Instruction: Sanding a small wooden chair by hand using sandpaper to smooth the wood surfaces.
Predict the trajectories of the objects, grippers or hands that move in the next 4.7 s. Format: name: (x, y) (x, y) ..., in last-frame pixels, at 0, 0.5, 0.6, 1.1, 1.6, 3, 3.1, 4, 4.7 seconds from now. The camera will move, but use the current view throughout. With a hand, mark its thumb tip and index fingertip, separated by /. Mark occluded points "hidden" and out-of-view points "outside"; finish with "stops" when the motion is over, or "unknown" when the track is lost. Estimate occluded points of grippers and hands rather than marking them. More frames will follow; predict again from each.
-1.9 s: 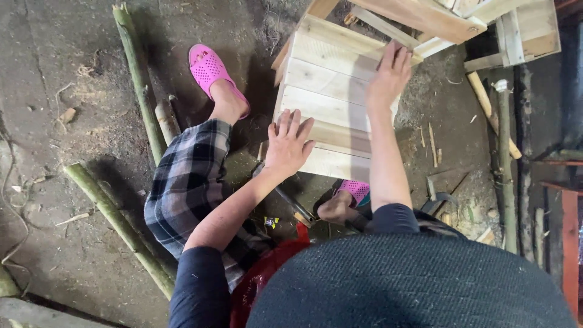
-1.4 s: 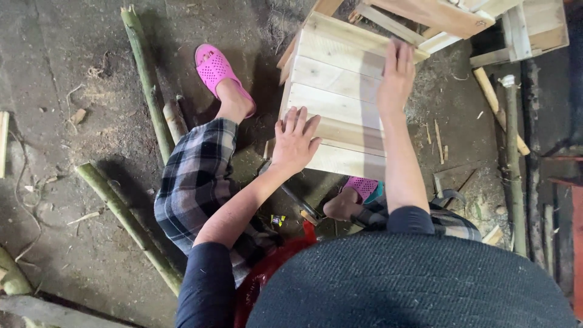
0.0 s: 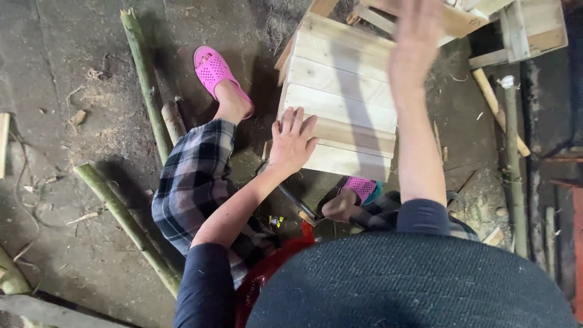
small brown sandpaper sheet: hidden hidden hidden hidden (429, 43) (437, 38) (389, 20) (310, 29) (328, 43)

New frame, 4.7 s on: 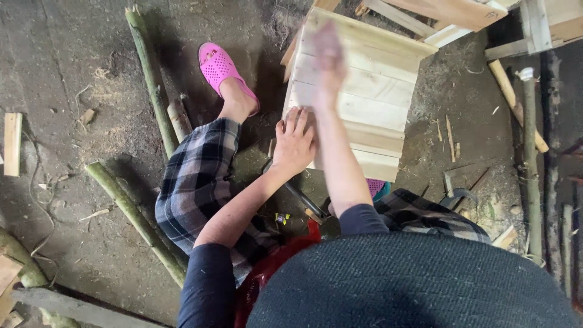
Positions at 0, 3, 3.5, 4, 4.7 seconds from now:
small brown sandpaper sheet: (323, 41) hidden hidden hidden (353, 58)
left hand: (314, 141)/(310, 120) (324, 136)/(323, 113) stops

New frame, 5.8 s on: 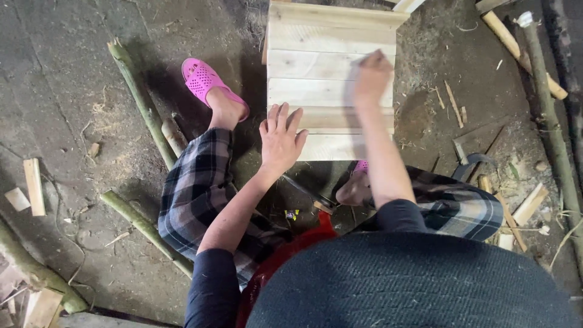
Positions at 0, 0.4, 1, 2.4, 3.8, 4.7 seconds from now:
small brown sandpaper sheet: (373, 63) (297, 65) (316, 96) (365, 118) stops
left hand: (306, 131)/(299, 109) (304, 129)/(294, 110) (292, 120)/(284, 98) (260, 104)/(259, 96) (270, 95)/(269, 94) (263, 96)/(263, 94)
right hand: (358, 59)/(373, 51) (286, 73)/(291, 55) (302, 105)/(303, 94) (356, 130)/(357, 112) (362, 130)/(363, 110) (357, 130)/(361, 109)

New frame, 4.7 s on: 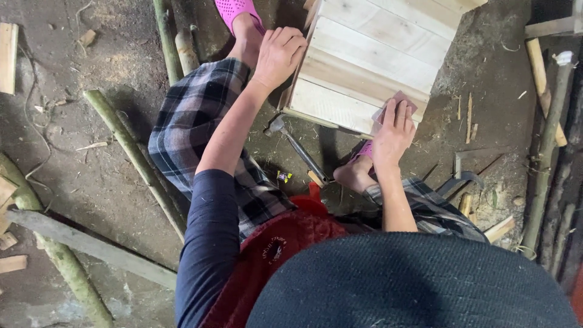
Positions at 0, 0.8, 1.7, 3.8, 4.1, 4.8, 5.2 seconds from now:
small brown sandpaper sheet: (395, 108) (395, 107) (317, 22) hidden hidden (333, 39) (321, 102)
left hand: (303, 44)/(304, 41) (301, 45)/(304, 39) (309, 105)/(286, 84) (311, 111)/(278, 86) (311, 113)/(275, 89) (302, 102)/(289, 80) (324, 117)/(320, 101)
right hand: (379, 121)/(394, 100) (381, 121)/(392, 100) (310, 33)/(317, 35) (333, 20)/(335, 23) (313, 67)/(311, 80) (340, 38)/(323, 37) (333, 115)/(334, 106)

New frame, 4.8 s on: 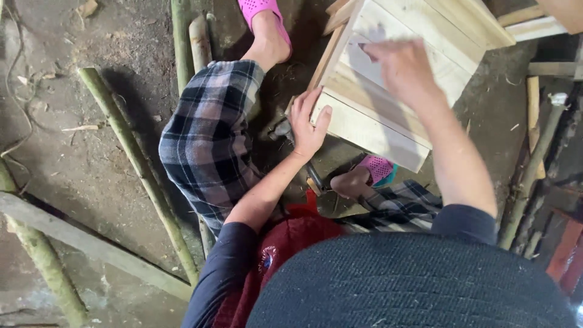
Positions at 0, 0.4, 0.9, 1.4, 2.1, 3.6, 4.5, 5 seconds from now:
small brown sandpaper sheet: (372, 52) (353, 115) (377, 165) (463, 137) (411, 126) (392, 109) (440, 143) (402, 127)
left hand: (329, 110)/(319, 87) (357, 131)/(356, 115) (385, 168)/(385, 161) (365, 80)/(370, 63) (346, 61)/(344, 52) (350, 60)/(345, 41) (374, 93)/(386, 65) (339, 69)/(330, 38)
right hand: (379, 52)/(361, 48) (361, 128)/(363, 119) (371, 165)/(378, 149) (453, 144)/(463, 133) (397, 140)/(412, 120) (385, 106)/(385, 102) (428, 149)/(446, 138) (391, 129)/(412, 120)

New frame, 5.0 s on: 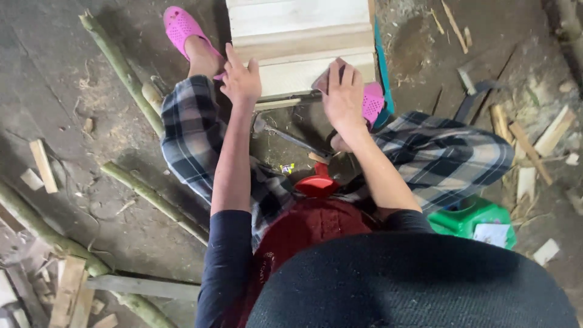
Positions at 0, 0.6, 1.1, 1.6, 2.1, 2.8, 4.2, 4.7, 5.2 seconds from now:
small brown sandpaper sheet: (332, 77) (242, 55) (242, 35) (318, 15) (322, 16) outside (342, 49) (342, 30) (323, 16)
left hand: (254, 63)/(227, 46) (242, 67)/(216, 53) (242, 74)/(215, 61) (243, 73)/(215, 61) (240, 74)/(211, 62) (241, 74)/(209, 63) (254, 66)/(225, 45) stops
right hand: (323, 85)/(335, 63) (246, 61)/(237, 38) (253, 40)/(239, 34) (308, 21)/(309, 9) (311, 13)/(317, 3) outside (339, 58)/(330, 41) (345, 38)/(331, 22) (320, 20)/(311, 1)

